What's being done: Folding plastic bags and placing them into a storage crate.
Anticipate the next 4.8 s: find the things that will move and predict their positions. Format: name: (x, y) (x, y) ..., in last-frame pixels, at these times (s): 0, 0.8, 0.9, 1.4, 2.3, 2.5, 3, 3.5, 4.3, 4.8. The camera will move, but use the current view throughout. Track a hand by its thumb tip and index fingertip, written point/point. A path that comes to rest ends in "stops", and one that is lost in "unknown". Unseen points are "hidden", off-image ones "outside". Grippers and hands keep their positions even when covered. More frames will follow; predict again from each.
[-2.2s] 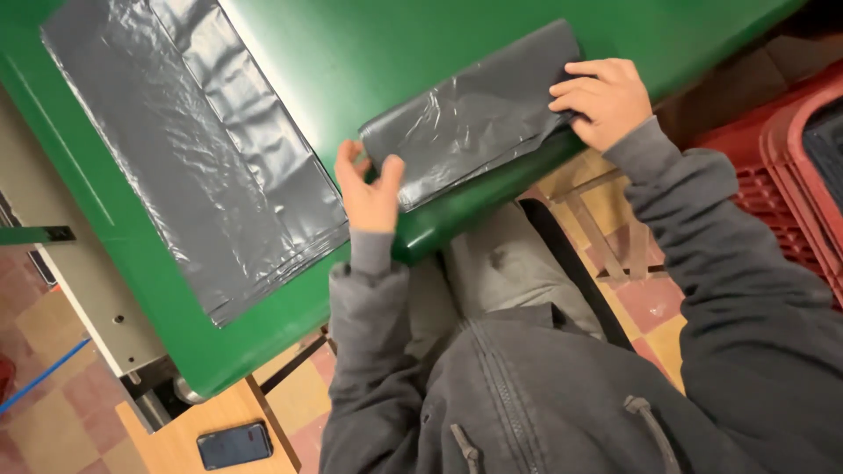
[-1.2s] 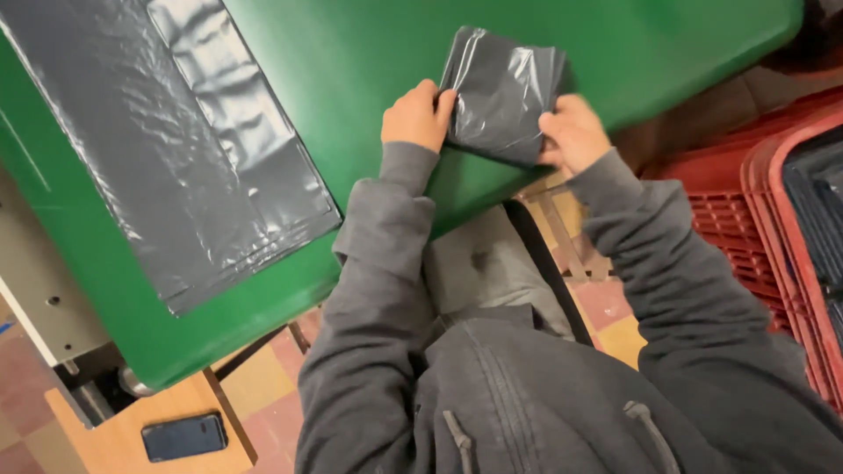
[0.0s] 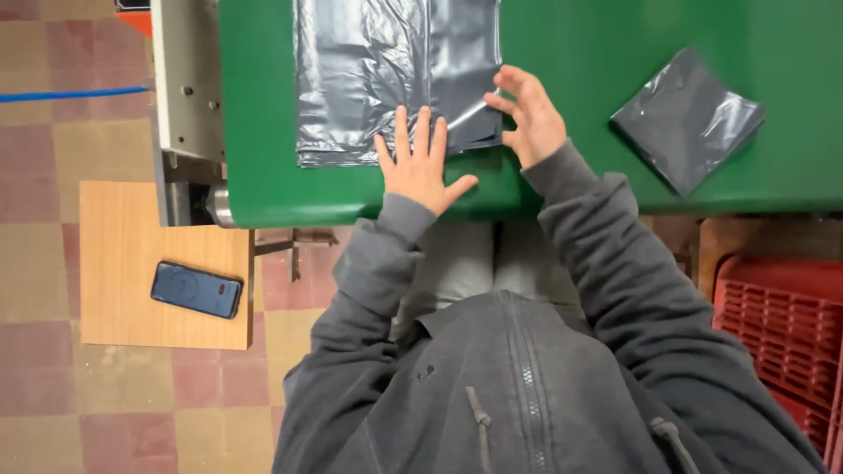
gray plastic bag: (686, 120) (686, 120) (686, 120) (686, 120) (686, 120) (686, 120) (686, 120) (686, 120) (702, 144) (670, 149)
gray plastic bag: (398, 66) (438, 97) (444, 83) (460, 50) (440, 89) (435, 90) (462, 132) (503, 111) (743, 144) (708, 150)
left hand: (474, 181)/(438, 120) (348, 245)/(360, 230) (346, 220)/(356, 195) outside/(357, 2) (309, 30)/(364, 50) (352, 81)/(317, 62) (417, 202)/(394, 197) (468, 95)/(438, 102) (721, 104)/(688, 104) (693, 129)/(669, 110)
right hand: (528, 86)/(506, 71) (536, 215)/(524, 206) (557, 184)/(551, 168) outside (523, 77)/(514, 69) (525, 108)/(509, 101) (425, 206)/(413, 182) (540, 128)/(535, 116) (791, 159)/outside (764, 162)/(837, 128)

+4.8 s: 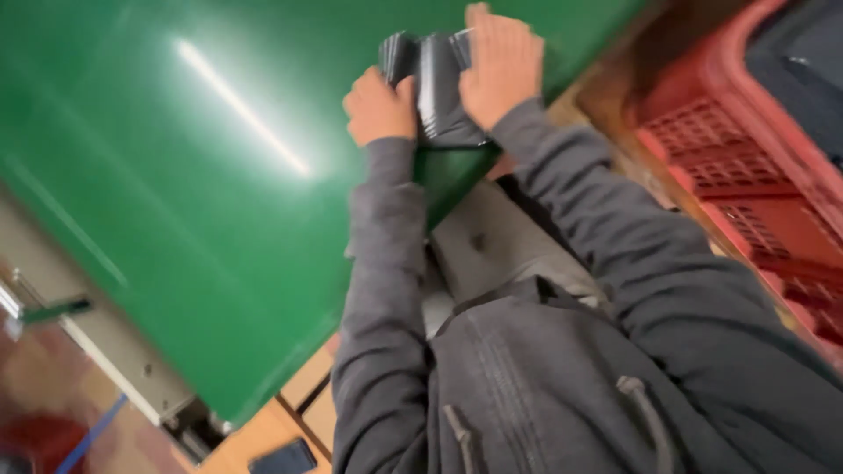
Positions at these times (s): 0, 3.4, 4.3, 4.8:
gray plastic bag: hidden hidden (384, 135) (501, 137)
left hand: (409, 83)/(383, 83) (368, 455)/(342, 450) (464, 380)/(430, 359) (528, 240)/(533, 227)

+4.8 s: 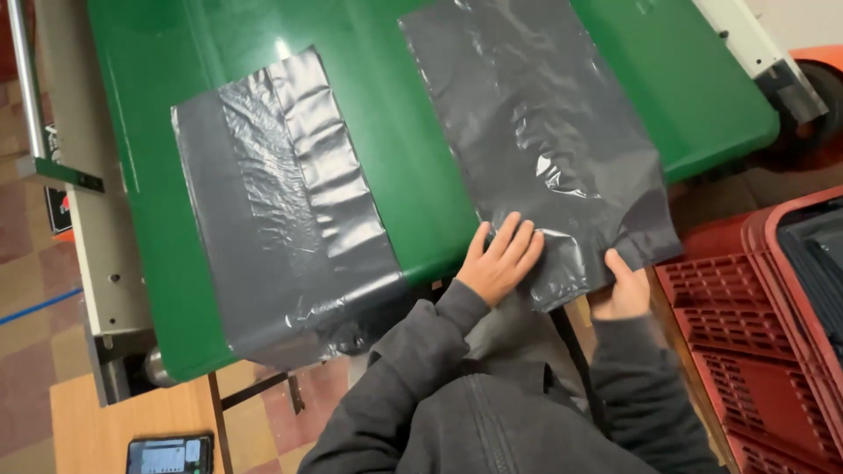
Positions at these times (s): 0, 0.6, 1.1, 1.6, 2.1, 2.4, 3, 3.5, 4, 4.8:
gray plastic bag: (540, 145) (503, 128) (476, 123) (483, 130) (497, 164) (478, 158) (487, 177) (524, 182) (536, 161) (510, 139)
gray plastic bag: (287, 211) (287, 211) (287, 211) (287, 211) (287, 211) (287, 211) (287, 211) (287, 211) (287, 211) (293, 253)
left hand: (531, 247)/(540, 234) (454, 232)/(475, 199) (402, 137)/(392, 142) (411, 135)/(395, 118) (364, 132)/(426, 139) (396, 170)/(375, 170) (476, 238)/(451, 185) (491, 155)/(499, 199) (501, 155)/(477, 154) (274, 348)/(275, 343)
right hand: (612, 247)/(622, 236) (688, 184)/(673, 162) (539, 76)/(547, 73) (518, 78)/(516, 45) (543, 100)/(539, 91) (559, 164)/(552, 157) (515, 161)/(525, 114) (524, 235)/(527, 233) (572, 175)/(578, 175) (398, 310)/(408, 307)

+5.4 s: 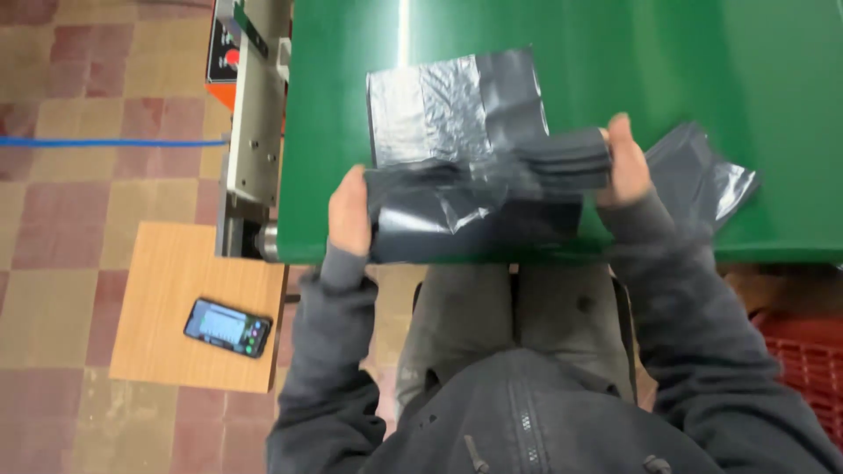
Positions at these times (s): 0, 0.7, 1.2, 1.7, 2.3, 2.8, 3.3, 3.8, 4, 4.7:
gray plastic bag: (698, 178) (698, 178) (698, 178) (698, 178) (698, 178) (698, 178) (698, 178) (698, 178) (698, 178) (672, 171)
gray plastic bag: (472, 165) (462, 142) (455, 141) (449, 151) (450, 155) (446, 178) (460, 192) (485, 175) (485, 177) (660, 172)
left hand: (364, 174)/(389, 178) (440, 123)/(425, 96) (345, 109)/(403, 124) (347, 134)/(378, 138) (389, 114)/(413, 128) (355, 171)/(347, 151) (435, 270)/(423, 262) (470, 160)/(442, 162) (475, 163)/(458, 155) (657, 144)/(630, 138)
right hand: (612, 111)/(582, 142) (500, 86)/(506, 58) (518, 121)/(503, 96) (514, 101)/(513, 90) (497, 93)/(500, 76) (517, 169)/(513, 175) (436, 260)/(429, 244) (515, 187)/(509, 186) (497, 197)/(499, 209) (705, 184)/(753, 164)

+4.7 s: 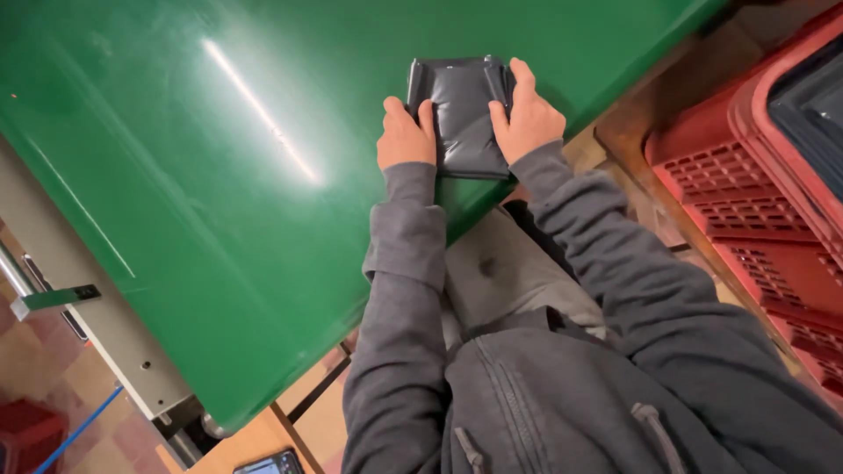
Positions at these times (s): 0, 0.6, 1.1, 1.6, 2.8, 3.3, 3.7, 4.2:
gray plastic bag: (461, 118) (481, 185) (819, 138) outside hidden hidden hidden hidden
gray plastic bag: (461, 115) (480, 180) (820, 134) outside hidden hidden hidden hidden
left hand: (427, 105)/(402, 116) (459, 164)/(447, 151) (635, 250)/(639, 220) (549, 265)/(547, 245) (539, 284)/(532, 273) (520, 304)/(510, 296) (523, 298)/(511, 285) (554, 235)/(542, 179)
right hand: (499, 105)/(519, 62) (479, 157)/(484, 84) outside outside outside (598, 169)/(609, 153) (617, 150)/(630, 138) (627, 141)/(634, 128)

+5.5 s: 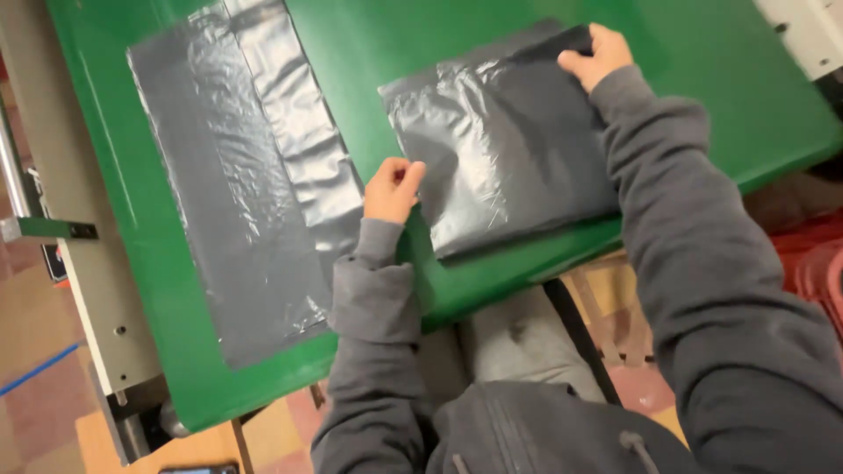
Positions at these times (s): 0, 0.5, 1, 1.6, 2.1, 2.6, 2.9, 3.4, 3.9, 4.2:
gray plastic bag: (507, 142) (534, 131) (505, 121) (533, 145) (545, 146) (546, 164) (568, 150) (576, 153) (546, 173) (546, 173)
left hand: (411, 169)/(409, 172) (448, 163)/(439, 159) (521, 209)/(517, 159) (458, 197)/(460, 156) (515, 178)/(480, 133) (544, 226)/(518, 223) (505, 146)/(509, 166) (528, 161)/(505, 157) (407, 303)/(354, 257) (399, 295)/(352, 259)

